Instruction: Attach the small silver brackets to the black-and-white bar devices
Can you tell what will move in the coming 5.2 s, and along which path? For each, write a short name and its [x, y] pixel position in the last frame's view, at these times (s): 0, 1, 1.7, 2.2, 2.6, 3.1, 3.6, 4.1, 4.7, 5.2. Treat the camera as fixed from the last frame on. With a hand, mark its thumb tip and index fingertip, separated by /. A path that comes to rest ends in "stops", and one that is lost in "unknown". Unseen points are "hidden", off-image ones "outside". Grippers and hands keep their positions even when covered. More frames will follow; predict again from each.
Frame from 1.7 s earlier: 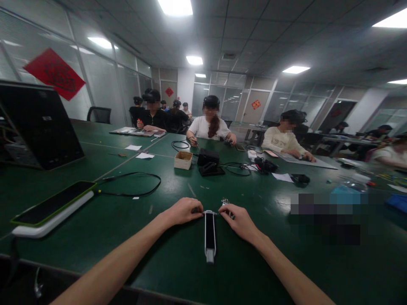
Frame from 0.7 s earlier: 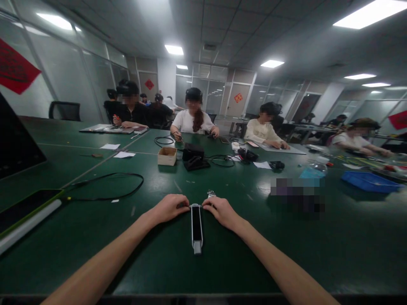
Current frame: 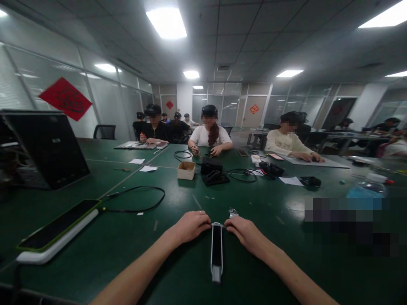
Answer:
black-and-white bar device: [217, 249] [211, 253] [213, 245] [210, 242] [202, 240] [207, 242] [223, 243] [228, 244] [226, 247] [220, 253]
left hand: [208, 226]/[209, 226] [209, 229]/[209, 230] [213, 217]/[207, 218] [215, 209]/[211, 216] [215, 212]/[213, 220] [215, 211]/[213, 220] [218, 214]/[214, 220] [223, 221]/[218, 218] [221, 221]/[216, 220] [217, 230]/[216, 229]
right hand: [227, 227]/[222, 227] [229, 227]/[226, 230] [227, 223]/[228, 223] [227, 222]/[227, 222] [228, 231]/[226, 232] [230, 228]/[229, 229] [231, 220]/[228, 219] [232, 221]/[228, 216] [232, 224]/[229, 222] [228, 231]/[227, 231]

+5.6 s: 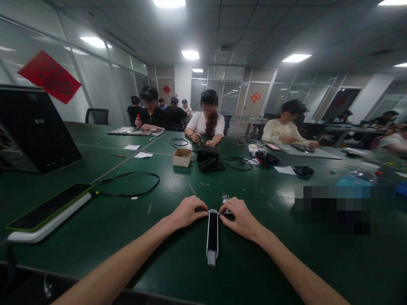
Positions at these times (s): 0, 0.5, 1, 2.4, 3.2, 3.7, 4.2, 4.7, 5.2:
left hand: [209, 214]/[210, 214] [208, 214]/[208, 213] [208, 215]/[209, 213] [203, 213]/[203, 214] [207, 214]/[206, 212] [212, 213]/[213, 210] [200, 207]/[203, 208] [205, 215]/[207, 212] [209, 214]/[211, 213]
right hand: [221, 216]/[221, 215] [222, 217]/[221, 215] [221, 216]/[219, 214] [243, 209]/[241, 209] [224, 207]/[220, 207] [218, 212]/[215, 212] [228, 211]/[225, 211] [225, 213]/[223, 214] [225, 213]/[222, 216]

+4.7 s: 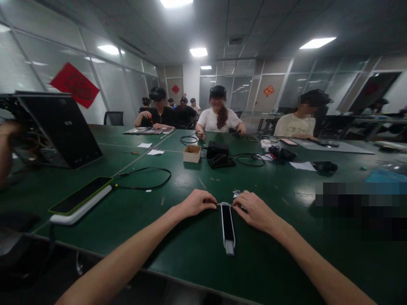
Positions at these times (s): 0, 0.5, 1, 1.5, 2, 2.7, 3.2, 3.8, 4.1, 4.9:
right hand: [236, 207]/[234, 208] [236, 207]/[233, 210] [237, 207]/[234, 209] [250, 194]/[245, 189] [245, 193]/[243, 194] [242, 201]/[241, 202] [241, 205]/[236, 205] [239, 206]/[234, 206] [240, 206]/[235, 205] [239, 204]/[234, 202]

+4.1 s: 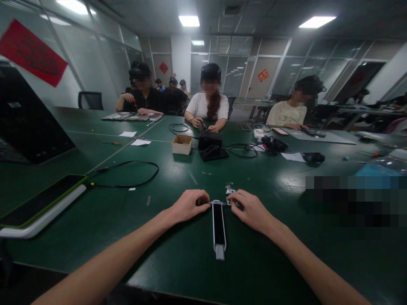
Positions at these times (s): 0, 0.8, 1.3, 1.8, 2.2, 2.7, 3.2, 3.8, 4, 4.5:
left hand: [209, 206]/[209, 204] [207, 207]/[209, 200] [216, 208]/[219, 205] [212, 205]/[217, 202] [202, 201]/[206, 202] [205, 201]/[210, 201] [208, 200]/[214, 200] [211, 201]/[214, 199] [211, 201]/[214, 197] [211, 200]/[215, 201]
right hand: [232, 203]/[227, 202] [232, 202]/[226, 199] [220, 206]/[221, 204] [220, 205]/[222, 201] [231, 206]/[229, 203] [228, 205]/[228, 204] stops

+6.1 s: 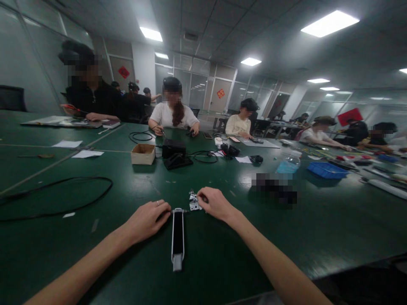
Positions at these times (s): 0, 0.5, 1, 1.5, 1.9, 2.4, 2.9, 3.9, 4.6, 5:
right hand: [200, 198]/[199, 199] [194, 213]/[189, 213] [191, 214]/[187, 214] [189, 217]/[185, 213] [189, 215]/[187, 214] [188, 216]/[184, 214] [209, 200]/[206, 200] [196, 208]/[193, 210] [189, 213]/[186, 215] [187, 216]/[185, 213]

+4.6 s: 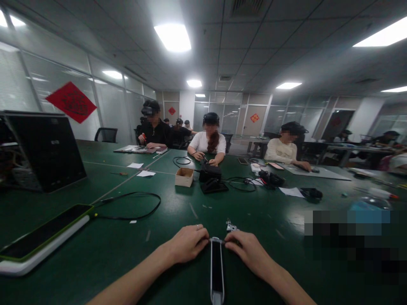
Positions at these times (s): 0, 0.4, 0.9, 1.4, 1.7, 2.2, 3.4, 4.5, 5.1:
right hand: [227, 243]/[224, 245] [225, 246]/[223, 242] [227, 246]/[225, 245] [226, 245]/[225, 242] [227, 244]/[225, 241] [226, 244]/[225, 240] [236, 221]/[234, 221] [241, 220]/[241, 223] [241, 220]/[243, 222]

